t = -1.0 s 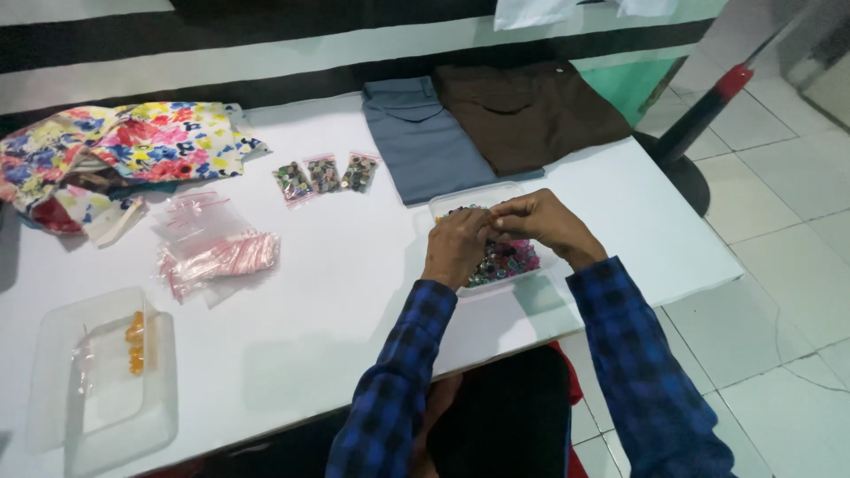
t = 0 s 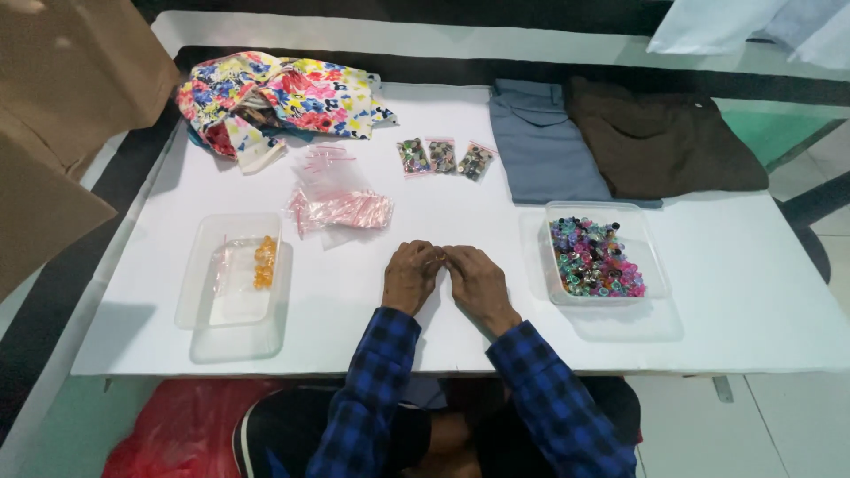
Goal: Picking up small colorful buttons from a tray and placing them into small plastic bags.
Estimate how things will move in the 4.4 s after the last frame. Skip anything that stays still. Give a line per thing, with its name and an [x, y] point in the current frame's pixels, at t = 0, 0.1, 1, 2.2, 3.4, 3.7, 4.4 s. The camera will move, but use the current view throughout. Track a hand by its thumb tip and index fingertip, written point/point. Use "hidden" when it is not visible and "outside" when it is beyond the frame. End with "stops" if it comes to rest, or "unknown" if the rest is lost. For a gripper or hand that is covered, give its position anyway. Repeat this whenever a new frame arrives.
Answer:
left hand: [440, 260]/[441, 257] [438, 264]/[441, 258] [439, 271]/[443, 251] [433, 272]/[441, 264] [441, 277]/[444, 258] stops
right hand: [448, 261]/[443, 254] [449, 263]/[442, 253] [455, 276]/[447, 242] [462, 276]/[457, 252] [452, 278]/[453, 254] [451, 278]/[456, 253] [464, 278]/[468, 252]

